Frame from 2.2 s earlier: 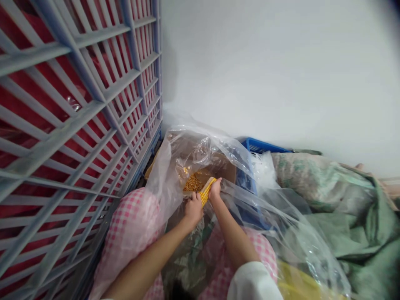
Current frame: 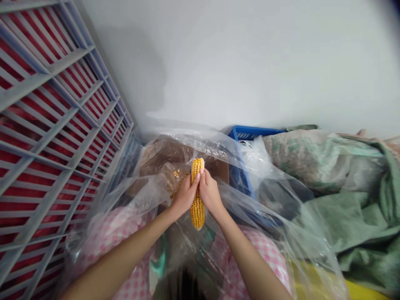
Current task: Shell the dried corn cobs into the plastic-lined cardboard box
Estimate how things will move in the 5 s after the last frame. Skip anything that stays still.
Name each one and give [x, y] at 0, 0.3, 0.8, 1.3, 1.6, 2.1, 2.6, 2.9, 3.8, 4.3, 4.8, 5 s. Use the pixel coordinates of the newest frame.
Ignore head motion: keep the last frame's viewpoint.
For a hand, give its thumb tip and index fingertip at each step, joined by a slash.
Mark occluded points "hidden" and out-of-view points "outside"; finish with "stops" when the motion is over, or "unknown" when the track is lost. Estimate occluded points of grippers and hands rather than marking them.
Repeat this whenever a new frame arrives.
dried yellow corn cob: [198, 193] [190, 184] [190, 186] [183, 180] [182, 172] [184, 172] [188, 177] [180, 171] [181, 171] [185, 171] [186, 173] [184, 175]
left hand: [197, 174]/[200, 176] [188, 164]/[193, 167] [189, 164]/[193, 168] [172, 157]/[186, 166] [167, 155]/[184, 161] [184, 163]/[193, 168] [189, 166]/[201, 173] [178, 158]/[190, 164] [183, 158]/[188, 167] [183, 160]/[190, 167] [179, 164]/[191, 174] [177, 166]/[189, 176]
right hand: [202, 170]/[196, 173] [242, 159]/[218, 151] [229, 161]/[215, 170] [192, 173]/[181, 182] [188, 178]/[181, 177] [195, 172]/[191, 175] [191, 178]/[187, 178] [201, 172]/[198, 174] [197, 186]/[200, 197] [196, 185]/[195, 195] [197, 187]/[194, 191] [195, 188]/[194, 193]

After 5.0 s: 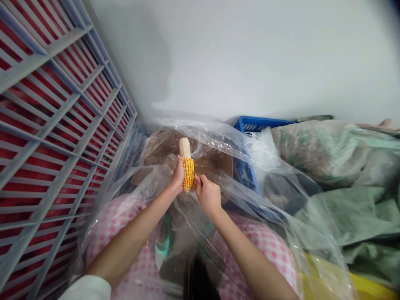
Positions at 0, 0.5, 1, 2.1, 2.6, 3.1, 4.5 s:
dried yellow corn cob: [187, 165] [192, 168] [186, 161] [188, 179] [193, 174] [195, 178] [197, 173]
small green-handled metal pick: [197, 176] [202, 176] [195, 174] [197, 184] [202, 179] [208, 179] [213, 178]
left hand: [180, 156]/[192, 166] [187, 158]/[198, 172] [176, 155]/[191, 163] [183, 172]/[195, 178] [189, 166]/[198, 177] [190, 170]/[202, 180] [202, 164]/[204, 171]
right hand: [198, 178]/[197, 182] [202, 175]/[204, 185] [196, 178]/[196, 184] [199, 186]/[195, 192] [201, 182]/[202, 184] [210, 180]/[208, 183] [211, 180]/[209, 184]

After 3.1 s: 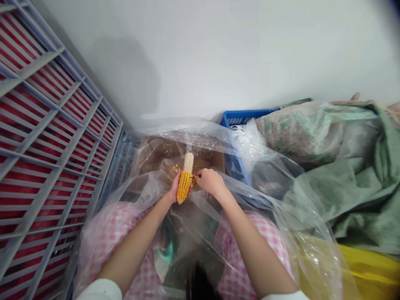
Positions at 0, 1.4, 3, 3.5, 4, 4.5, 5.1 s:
dried yellow corn cob: [186, 178] [183, 171] [183, 162] [183, 164] [183, 165] [184, 170] [182, 165]
small green-handled metal pick: [196, 176] [197, 173] [193, 165] [194, 164] [192, 167] [193, 170] [193, 163]
left hand: [181, 171]/[193, 179] [186, 162]/[191, 169] [178, 158]/[189, 167] unknown
right hand: [198, 177]/[197, 180] [194, 175]/[195, 180] [194, 164]/[195, 173] [194, 163]/[196, 174] [192, 166]/[192, 175] [191, 168]/[191, 177] [193, 163]/[196, 171]

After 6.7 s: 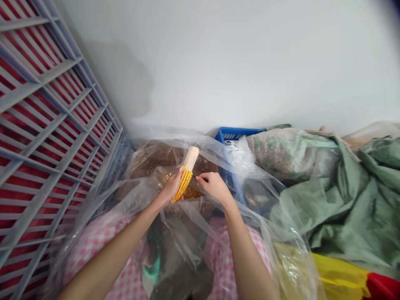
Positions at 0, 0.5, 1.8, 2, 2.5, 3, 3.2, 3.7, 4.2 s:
small green-handled metal pick: [198, 178] [194, 176] [199, 174] [203, 170] [197, 170] [198, 169] [199, 171] [204, 169] [194, 169]
left hand: [183, 171]/[188, 179] [177, 172]/[189, 185] [182, 175]/[194, 185] [180, 173]/[192, 183] [182, 173]/[192, 185] [183, 173]/[191, 189] [182, 173]/[188, 190] [177, 168]/[185, 182] [177, 168]/[188, 181]
right hand: [198, 178]/[197, 186] [194, 176]/[194, 189] [200, 174]/[201, 187] [202, 171]/[200, 177] [196, 175]/[193, 172] [196, 175]/[193, 175] [196, 175]/[193, 175] [202, 170]/[197, 167] [191, 173]/[187, 171]

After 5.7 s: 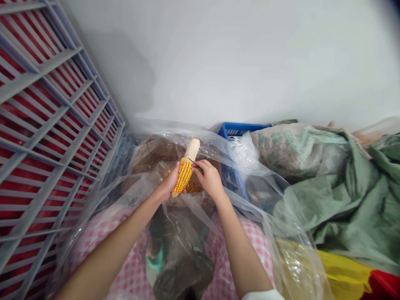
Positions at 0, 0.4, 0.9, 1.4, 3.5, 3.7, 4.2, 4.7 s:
small green-handled metal pick: [196, 165] [198, 165] [198, 166] [198, 166] hidden [200, 162] [206, 161] [204, 162]

